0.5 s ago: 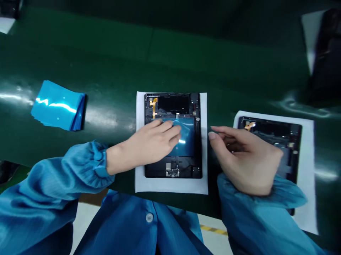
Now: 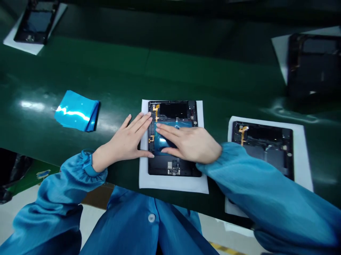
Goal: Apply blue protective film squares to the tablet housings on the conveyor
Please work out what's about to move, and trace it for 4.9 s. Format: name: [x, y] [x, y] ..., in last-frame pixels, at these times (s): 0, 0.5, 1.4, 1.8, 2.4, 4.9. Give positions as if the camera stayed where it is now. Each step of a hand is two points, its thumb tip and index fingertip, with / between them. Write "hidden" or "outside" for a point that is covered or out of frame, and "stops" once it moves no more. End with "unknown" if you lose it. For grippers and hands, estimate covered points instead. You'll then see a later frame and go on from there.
black tablet housing on white paper: [174, 138] [172, 138] [173, 137] [175, 140] [176, 137] [91, 45]
black tablet housing on white paper: [315, 67] [315, 67] [315, 67] [315, 67] [315, 67] [164, 148]
blue protective film square: [172, 136] [172, 136] [172, 136] [172, 136] [174, 139] [81, 34]
left hand: [152, 151]/[152, 118] [150, 157]/[152, 117] [151, 154]/[150, 116] [165, 103]/[161, 95] [167, 97]/[165, 95] [151, 133]/[149, 135]
right hand: [161, 147]/[156, 130] [167, 162]/[164, 142] [185, 146]/[180, 128] [210, 154]/[204, 144] [204, 150]/[205, 140] [185, 152]/[182, 148]

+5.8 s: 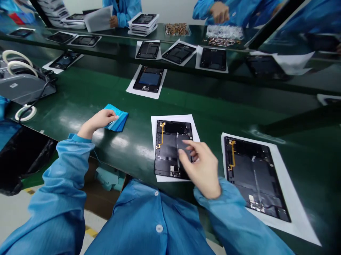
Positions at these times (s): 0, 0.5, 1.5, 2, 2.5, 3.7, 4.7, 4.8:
black tablet housing on white paper: [174, 149] [174, 149] [174, 149] [174, 149] [174, 149] [181, 145] [180, 148] [179, 148]
blue protective film square: [114, 115] [90, 168] [118, 176] [158, 164] [183, 144] [183, 152] stops
left hand: [122, 116]/[113, 120] [97, 176]/[92, 182] [117, 185]/[120, 185] [144, 155]/[144, 158] [162, 143]/[162, 140] [161, 160]/[159, 154] stops
right hand: [182, 149]/[181, 142] [80, 191]/[83, 174] [114, 185]/[114, 180] [166, 160]/[166, 152] [190, 142]/[195, 146] [189, 147]/[196, 153] [190, 149]/[193, 151] [190, 149]/[193, 151]

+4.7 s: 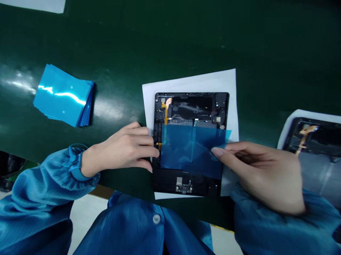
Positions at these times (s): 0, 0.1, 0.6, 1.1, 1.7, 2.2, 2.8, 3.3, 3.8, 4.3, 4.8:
blue protective film square: [193, 149] [193, 149] [194, 149] [194, 149] [197, 150] [199, 152] [199, 154] [202, 162] [186, 156] [192, 159] [193, 162]
left hand: [157, 166]/[156, 158] [157, 165]/[155, 158] [157, 170]/[155, 156] [155, 165]/[154, 157] [158, 161]/[164, 146] [165, 153]/[163, 131] [162, 149]/[170, 134] [175, 143]/[206, 142] [157, 162]/[167, 115] [158, 162]/[166, 116] [157, 165]/[166, 114]
right hand: [211, 148]/[215, 149] [211, 148]/[215, 149] [212, 149]/[215, 151] [211, 147]/[215, 150] [210, 148]/[213, 150] [207, 147]/[212, 150] [206, 145]/[207, 142] [238, 143]/[228, 139] [166, 158]/[165, 130] [168, 171]/[167, 147] [200, 155]/[195, 135]

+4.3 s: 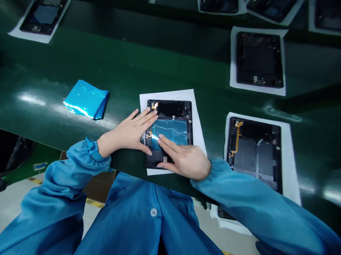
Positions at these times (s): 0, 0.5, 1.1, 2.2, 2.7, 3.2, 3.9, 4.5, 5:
black tablet housing on white paper: [170, 135] [170, 134] [170, 130] [156, 71] [131, 29] stops
black tablet housing on white paper: [259, 59] [259, 59] [259, 59] [259, 59] [212, 43] [207, 50] [177, 130] stops
blue protective film square: [169, 134] [170, 135] [171, 127] [156, 70] [131, 30] stops
blue protective film square: hidden hidden hidden hidden hidden [78, 97] [81, 100] [84, 182] [68, 186]
left hand: [150, 152]/[156, 117] [150, 153]/[156, 115] [147, 156]/[158, 118] [128, 62]/[124, 54] [151, 100]/[151, 93] [109, 98]/[100, 98] [78, 91]/[72, 103] [72, 185]/[72, 191] [64, 200]/[64, 206]
right hand: [158, 156]/[157, 139] [180, 144]/[176, 131] [170, 144]/[157, 142] [177, 74]/[183, 88] [198, 37]/[203, 38] [220, 43]/[218, 51] [189, 144]/[195, 143] [93, 187]/[98, 187] [61, 205]/[75, 194]

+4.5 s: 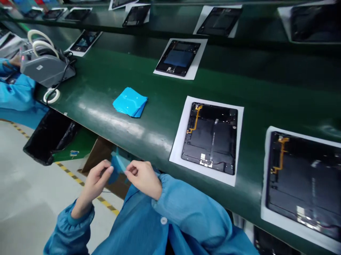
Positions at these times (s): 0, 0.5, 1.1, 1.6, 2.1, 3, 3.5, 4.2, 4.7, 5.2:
black tablet housing on white paper: [211, 137] [211, 137] [211, 137] [211, 137] [214, 135] [217, 133] [216, 133] [214, 136] [214, 133] [210, 134]
blue protective film square: [117, 166] [106, 165] [173, 145] [217, 128] [221, 127] [221, 126] [220, 126] [220, 123] [221, 124] [219, 131]
left hand: [110, 165]/[107, 171] [102, 176]/[101, 181] [158, 142]/[161, 134] [195, 118]/[202, 107] [190, 137]/[186, 140] [190, 137]/[187, 139] [190, 137]/[187, 139] [186, 139]/[186, 142] [188, 138]/[187, 139] [201, 136]/[215, 138]
right hand: [124, 172]/[127, 174] [101, 178]/[109, 174] [189, 154]/[183, 155] [224, 133]/[228, 142] [233, 137]/[236, 147] [231, 138]/[237, 145] [232, 141]/[236, 145] [229, 138]/[233, 145] [230, 138]/[232, 141] [256, 136]/[253, 136]

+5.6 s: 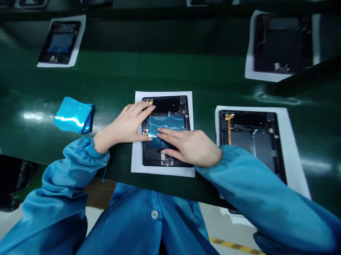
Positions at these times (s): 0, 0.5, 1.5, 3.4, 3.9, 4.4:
black tablet housing on white paper: [167, 131] [166, 132] [167, 128] [130, 42] stops
black tablet housing on white paper: [282, 44] [282, 44] [282, 44] [222, 46] [207, 50] [161, 143]
blue protective film square: [166, 132] [163, 132] [164, 120] [131, 43] stops
left hand: [152, 137]/[158, 109] [148, 144]/[151, 109] [146, 149]/[152, 112] [137, 111]/[139, 102] [92, 117]/[84, 113] [87, 117]/[79, 122]
right hand: [162, 146]/[158, 135] [157, 145]/[155, 129] [187, 133]/[179, 124] [231, 54]/[244, 51] [210, 56]/[210, 60] [185, 155]/[193, 164]

